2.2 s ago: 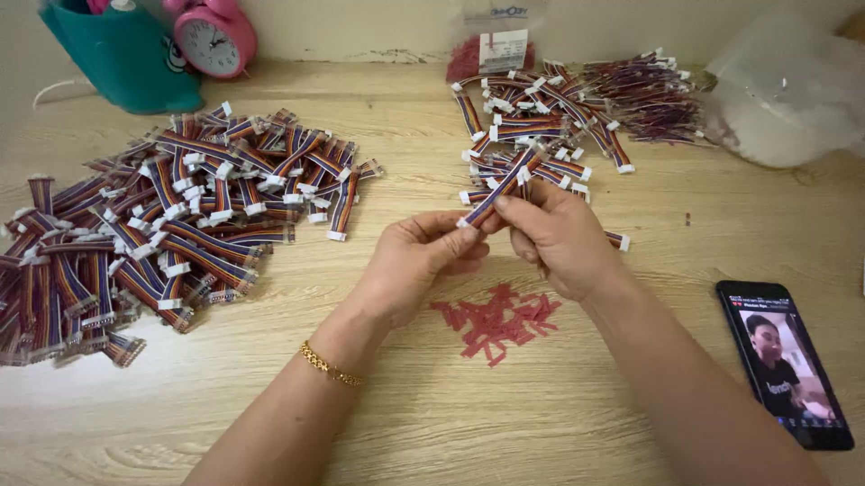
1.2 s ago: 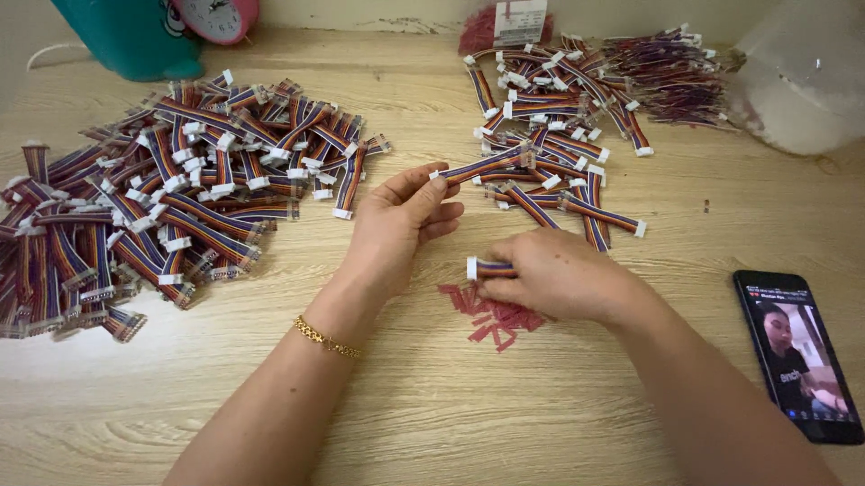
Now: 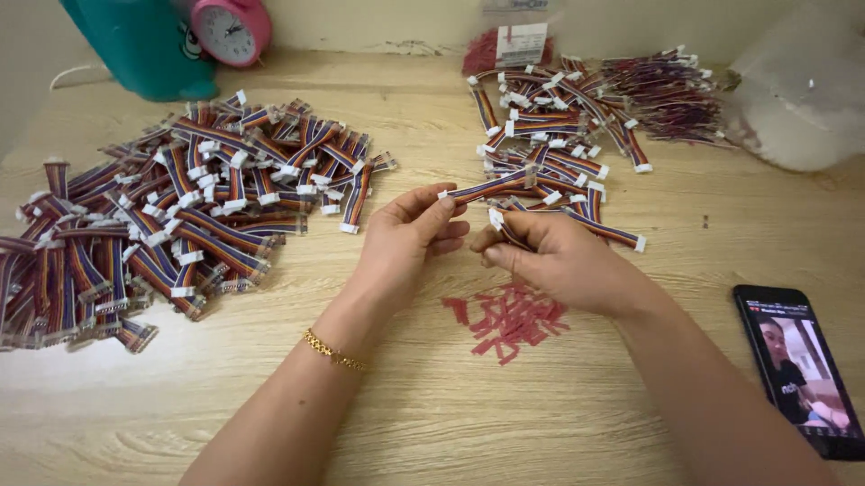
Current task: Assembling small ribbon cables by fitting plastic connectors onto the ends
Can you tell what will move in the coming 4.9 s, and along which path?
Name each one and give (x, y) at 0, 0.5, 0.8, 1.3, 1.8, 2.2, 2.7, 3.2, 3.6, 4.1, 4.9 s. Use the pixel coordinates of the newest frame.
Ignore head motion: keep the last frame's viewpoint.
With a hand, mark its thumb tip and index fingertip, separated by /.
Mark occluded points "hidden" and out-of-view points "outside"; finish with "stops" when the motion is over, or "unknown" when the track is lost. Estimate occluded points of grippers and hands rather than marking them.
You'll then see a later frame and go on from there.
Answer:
striped ribbon cable with white connector: (488, 188) (490, 194) (490, 206) (489, 219) (504, 180) (501, 178) (501, 186) (494, 221) (496, 227) (497, 228) (494, 219)
striped ribbon cable with white connector: (514, 235) (538, 208) (531, 222) (525, 221) (526, 221) (522, 225) (538, 220) (533, 224) (530, 230) (530, 230) (526, 221)
left hand: (450, 201)/(452, 189) (456, 205)/(457, 191) (473, 215)/(475, 200) (488, 233)/(483, 218) (486, 213)/(467, 209) (482, 217)/(459, 212) (481, 215)/(471, 200) (482, 220)/(481, 198) (482, 222)/(470, 201) (481, 224)/(471, 205) (467, 217)/(461, 193)
right hand: (487, 249)/(474, 247) (505, 222)/(495, 211) (500, 223)/(488, 215) (500, 228)/(509, 216) (492, 222)/(497, 210) (480, 228)/(489, 199) (498, 224)/(509, 199) (500, 238)/(503, 211) (506, 242)/(494, 210) (497, 232)/(489, 212) (510, 226)/(521, 221)

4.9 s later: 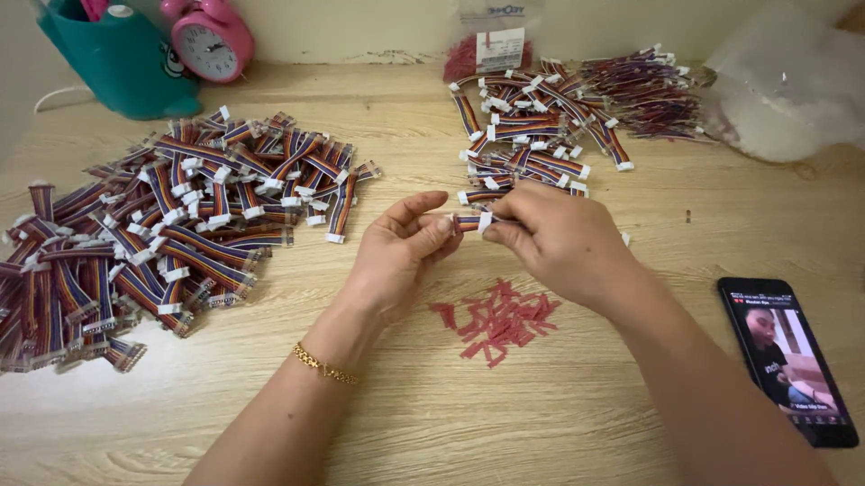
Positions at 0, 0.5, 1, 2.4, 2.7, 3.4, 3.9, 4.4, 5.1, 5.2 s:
striped ribbon cable with white connector: (476, 221) (472, 234) (467, 230) (319, 155) stops
striped ribbon cable with white connector: (504, 223) (489, 236) (485, 230) (449, 194) (450, 193) (450, 193) (444, 188) (445, 188) (451, 193) (450, 193)
striped ribbon cable with white connector: hidden hidden hidden (523, 229) (515, 221) (519, 216) (515, 186) (497, 268) stops
left hand: (448, 221)/(442, 197) (467, 236)/(465, 211) (463, 229)/(466, 211) (405, 197)/(412, 189) (405, 196)/(411, 188) (409, 195)/(415, 188) (400, 192)/(406, 185) (403, 191)/(407, 184) (411, 194)/(417, 189) (411, 196)/(416, 189)
right hand: (488, 228)/(500, 223) (477, 237)/(492, 243) (473, 232)/(480, 238) (537, 216)/(536, 202) (513, 238)/(529, 223) (546, 253)/(541, 241) (525, 238)/(509, 203) (473, 278)/(476, 275) (464, 293)/(474, 287) (464, 295)/(475, 290)

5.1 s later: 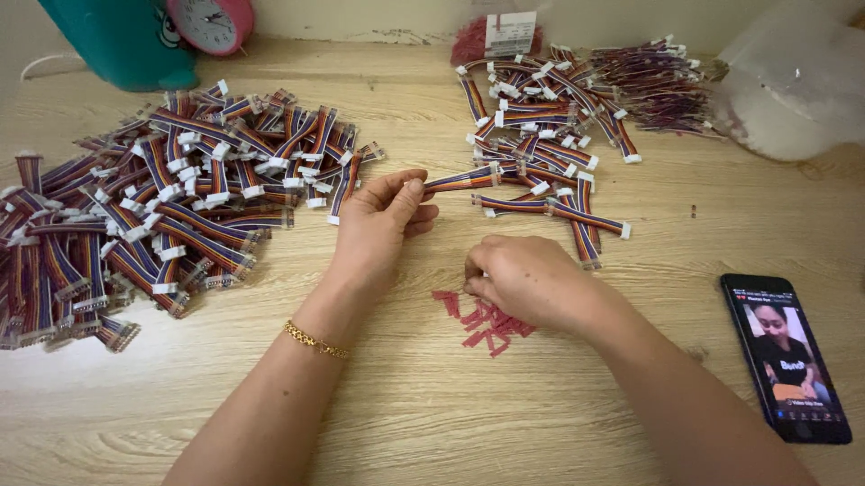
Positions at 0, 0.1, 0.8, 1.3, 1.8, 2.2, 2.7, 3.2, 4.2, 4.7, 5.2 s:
striped ribbon cable with white connector: (458, 181) (457, 181) (476, 192) (478, 209) (490, 222) (494, 218) (503, 221) (500, 224) (468, 199) (477, 202) (482, 218)
striped ribbon cable with white connector: (508, 254) (508, 254) (512, 249) (537, 213) (515, 236) (527, 239) (530, 235) (534, 239) (507, 214) (508, 217) (517, 225)
left hand: (417, 181)/(423, 176) (417, 182)/(421, 176) (433, 192)/(439, 186) (456, 201)/(454, 192) (476, 221)/(463, 195) (470, 215)/(457, 189) (474, 214)/(472, 201) (473, 214)/(473, 204) (433, 195)/(429, 177) (448, 205)/(446, 190) (471, 216)/(473, 201)
right hand: (468, 284)/(479, 278) (468, 286)/(479, 282) (480, 258)/(472, 255) (494, 209)/(487, 204) (491, 236)/(476, 173) (477, 228)/(474, 205) (486, 231)/(489, 202) (483, 225)/(480, 211) (518, 217)/(483, 178) (507, 219)/(481, 171) (502, 228)/(519, 226)

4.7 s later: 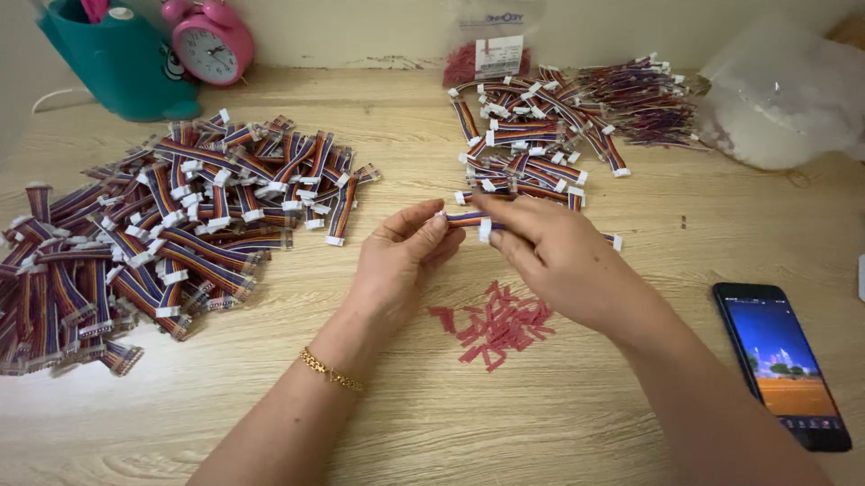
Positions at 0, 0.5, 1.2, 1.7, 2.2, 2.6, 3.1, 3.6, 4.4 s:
striped ribbon cable with white connector: (469, 219) (474, 233) (472, 237) (474, 236) (473, 236) (472, 235) (481, 238) (479, 242) hidden
striped ribbon cable with white connector: (497, 232) (507, 239) (503, 239) (503, 239) (501, 243) (499, 244) (511, 239) (508, 239) (535, 221)
left hand: (441, 222)/(439, 207) (463, 232)/(466, 217) (473, 237)/(476, 221) (473, 235)/(475, 219) (464, 228)/(468, 216) (464, 232)/(468, 222) (468, 231)/(471, 221) (479, 241)/(481, 227) (305, 170)/(282, 152)
right hand: (497, 235)/(470, 190) (493, 243)/(510, 240) (491, 241)/(491, 244) (491, 244)/(497, 243) (489, 246)/(498, 248) (484, 245)/(493, 251) (501, 238)/(506, 242) (490, 246)/(496, 248) (526, 236)/(520, 214)

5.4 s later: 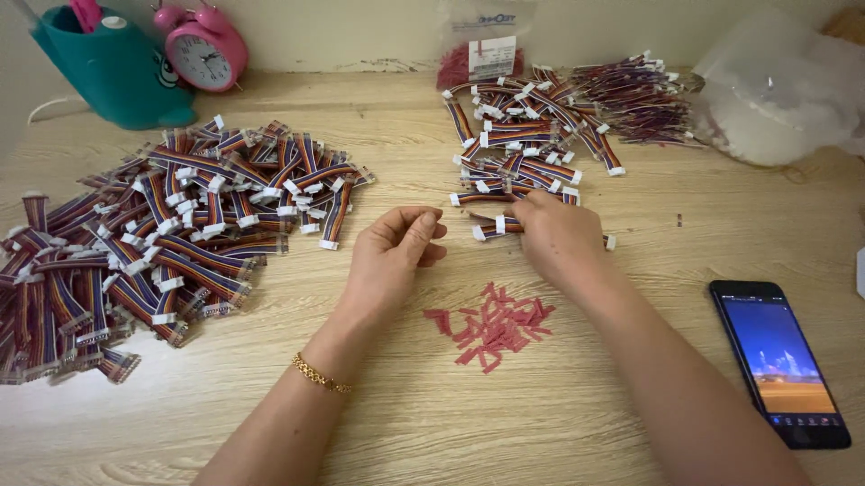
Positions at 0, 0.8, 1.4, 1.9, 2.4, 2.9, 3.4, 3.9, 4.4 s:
striped ribbon cable with white connector: (516, 225) (556, 190) (473, 292) (471, 293) (482, 287) (474, 282) (504, 240) (515, 229) (504, 239)
striped ribbon cable with white connector: (495, 221) (487, 213) (459, 198) (464, 202) (464, 202) (464, 203) (471, 211) (475, 214) (474, 221)
left hand: (431, 217)/(436, 216) (455, 233)/(459, 222) (417, 214)/(422, 201) (422, 218)/(428, 205) (423, 217)/(427, 203) (421, 217)/(426, 205) (431, 221)/(435, 207) (440, 229)/(445, 213) (462, 233)/(460, 219)
right hand: (527, 235)/(518, 225) (517, 174)/(522, 188) (465, 309)/(478, 297) (467, 313)/(479, 294) (471, 309)/(491, 296) (466, 307)/(479, 284) (468, 259)/(470, 260) (475, 248)/(466, 238) (476, 240)/(465, 202)

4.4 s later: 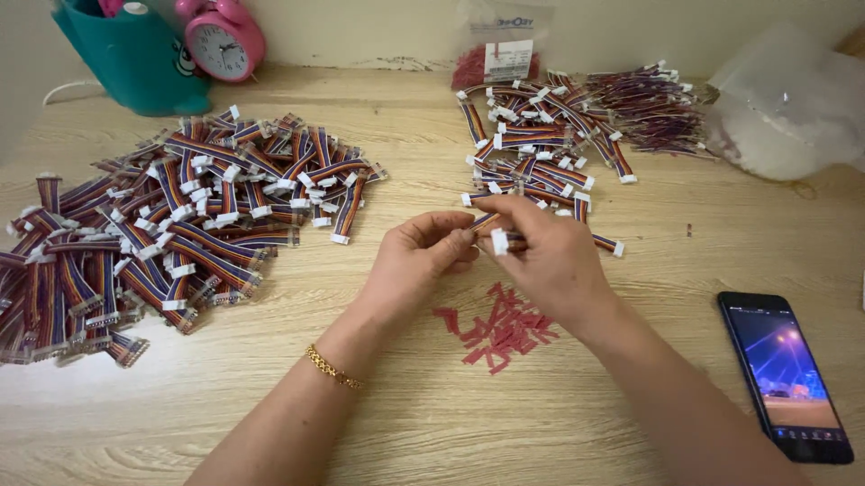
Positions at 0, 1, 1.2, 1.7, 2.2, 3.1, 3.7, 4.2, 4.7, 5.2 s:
striped ribbon cable with white connector: (516, 242) (515, 253) (517, 245) (516, 249) (527, 252) (519, 257) (513, 261) (519, 261) (508, 224) (498, 238)
striped ribbon cable with white connector: (487, 223) (449, 210) (449, 208) (448, 209) (472, 200) (486, 240) (485, 245) (484, 243) (476, 219) (471, 239)
left hand: (474, 234)/(472, 220) (468, 235)/(460, 212) (471, 238)/(462, 212) (481, 244)/(465, 215) (459, 254)/(468, 235) (469, 251)/(466, 210) (472, 250)/(460, 214) (474, 246)/(466, 214) (450, 226)/(446, 209) (472, 240)/(471, 221)
right hand: (488, 241)/(479, 203) (474, 250)/(468, 229) (472, 248)/(471, 224) (474, 257)/(466, 226) (476, 244)/(473, 215) (483, 248)/(478, 226) (478, 252)/(473, 236) (476, 248)/(468, 235) (503, 229)/(497, 225) (489, 246)/(506, 246)

